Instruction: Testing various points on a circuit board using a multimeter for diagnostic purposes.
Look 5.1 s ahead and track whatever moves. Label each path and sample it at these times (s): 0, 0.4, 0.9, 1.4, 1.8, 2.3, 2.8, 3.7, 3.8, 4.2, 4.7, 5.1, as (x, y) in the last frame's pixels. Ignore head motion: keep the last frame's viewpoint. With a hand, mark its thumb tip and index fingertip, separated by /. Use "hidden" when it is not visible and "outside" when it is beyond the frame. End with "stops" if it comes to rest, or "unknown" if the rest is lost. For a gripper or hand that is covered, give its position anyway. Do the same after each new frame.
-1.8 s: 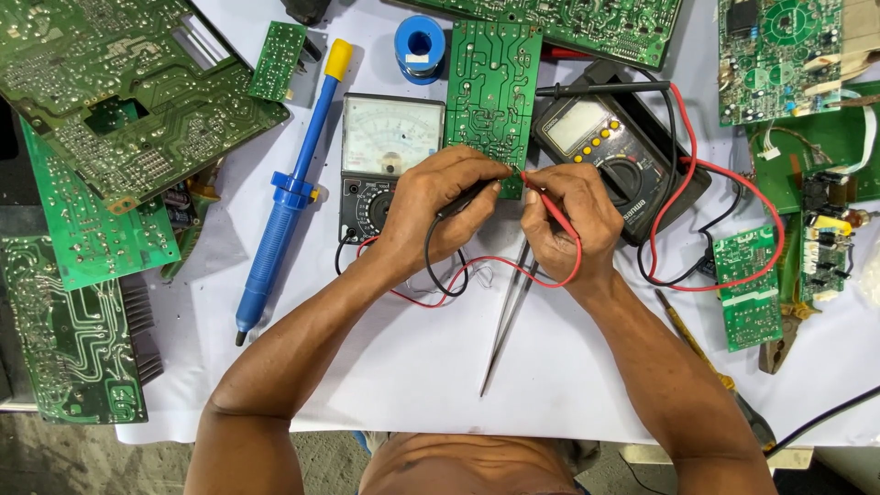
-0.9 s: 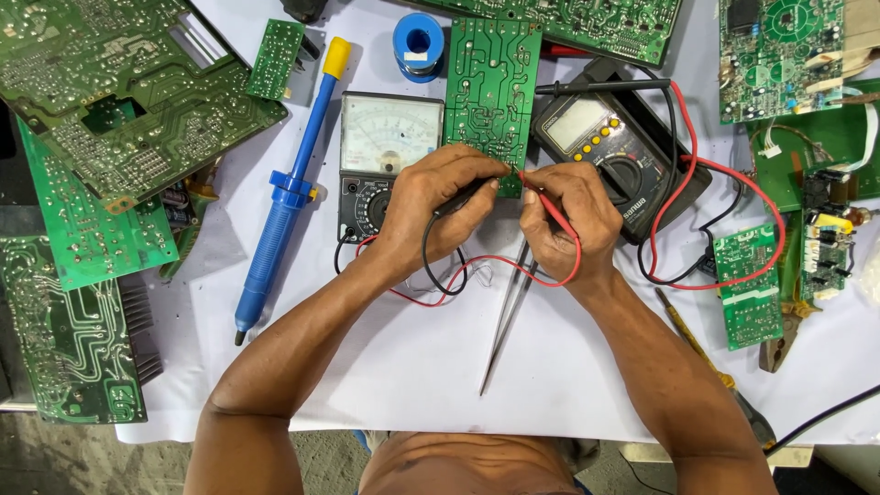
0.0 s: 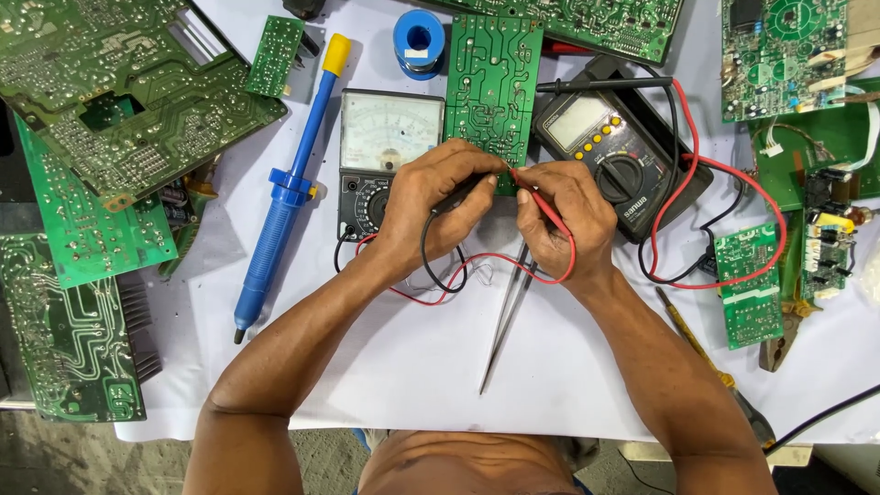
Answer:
left hand: (491, 178)/(505, 169) (492, 177)/(506, 166) (493, 178)/(507, 166) (493, 171)/(509, 158) (496, 169)/(510, 152) (494, 168)/(507, 146) (494, 165)/(507, 143) (487, 171)/(501, 156) (486, 169)/(499, 155) (483, 174)/(496, 162) (483, 179)/(497, 170) (483, 184)/(498, 175)
right hand: (524, 186)/(522, 176) (528, 179)/(525, 169) (536, 179)/(538, 172) (536, 174)/(536, 161) (534, 173)/(537, 156) (529, 172)/(532, 152) (528, 175)/(530, 156) (521, 178)/(517, 157) (520, 179)/(516, 158) (520, 185)/(517, 165) (518, 192)/(515, 172) (517, 194)/(513, 176)

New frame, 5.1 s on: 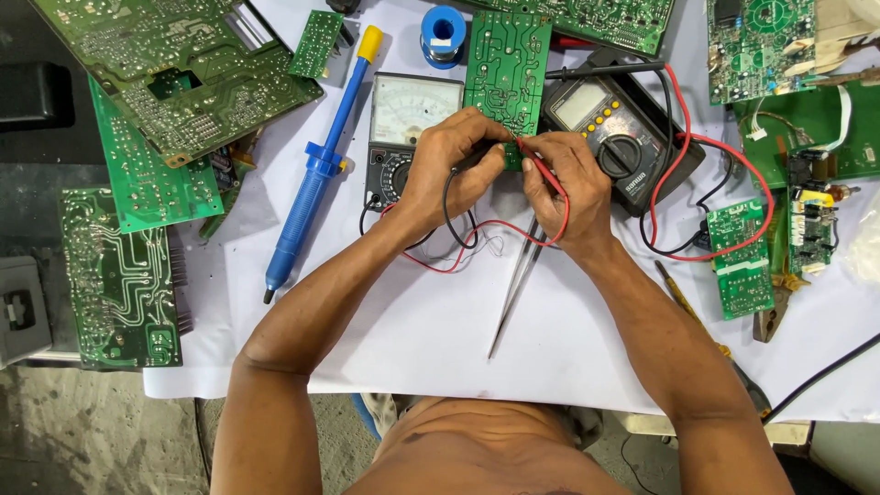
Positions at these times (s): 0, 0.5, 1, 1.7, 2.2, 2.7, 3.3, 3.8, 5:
black multimeter probe: (474, 157) (469, 156) (469, 154) (454, 144) (459, 137) (452, 136) stops
left hand: (498, 149)/(512, 140) (495, 153)/(509, 151) (495, 154)/(506, 152) (484, 143)/(497, 138) (486, 135)/(502, 128) (480, 134)/(492, 129) (480, 130)/(494, 125) (478, 124)/(492, 119) (480, 122)/(494, 119)

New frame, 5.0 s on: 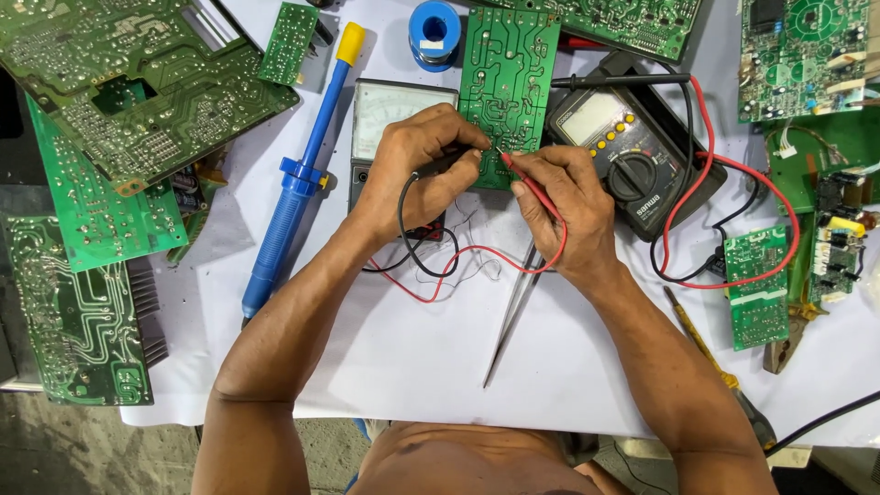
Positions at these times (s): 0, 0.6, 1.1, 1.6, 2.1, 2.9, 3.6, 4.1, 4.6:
red multimeter probe: (532, 187) (539, 189) (539, 190) (539, 190) (537, 197) (538, 196) (546, 194) (545, 198) (551, 190)
left hand: (475, 149)/(491, 147) (473, 159)/(486, 157) (474, 151)/(490, 147) (476, 155)/(489, 153) (481, 167)/(491, 165) (483, 167)/(497, 162) (484, 167)/(498, 160) (490, 161)/(502, 154) (492, 157)/(504, 146)
right hand: (517, 178)/(514, 155) (525, 178)/(521, 158) (526, 179)/(522, 159) (524, 179)/(520, 158) (521, 184)/(516, 166) (524, 186)/(522, 171) (529, 186)/(526, 166) (529, 186)/(527, 168) (533, 179)/(530, 158)

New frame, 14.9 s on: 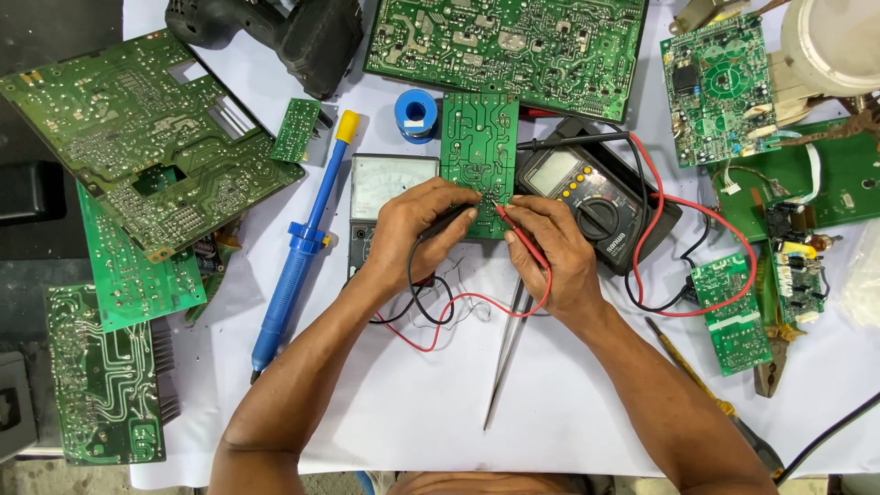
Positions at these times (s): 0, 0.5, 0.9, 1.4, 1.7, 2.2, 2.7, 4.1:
red multimeter probe: (523, 238) (525, 239) (518, 237) (517, 240) (504, 220) (515, 223) (513, 225) (435, 220)
black multimeter probe: (441, 223) (441, 227) (442, 225) (440, 220) (432, 209) (430, 205) (428, 214) (413, 232)
left hand: (474, 211)/(483, 197) (476, 217)/(485, 204) (476, 214)/(483, 200) (471, 209)/(478, 194) (464, 195)/(470, 180) (458, 189)/(467, 178) (459, 199)/(464, 190) (449, 199)/(453, 176)
right hand: (507, 230)/(506, 209) (512, 229)/(508, 210) (504, 230)/(500, 205) (499, 224)/(491, 192) (490, 209)/(486, 193) (495, 207)/(493, 198) (494, 210)/(494, 202) (534, 272)/(514, 260)

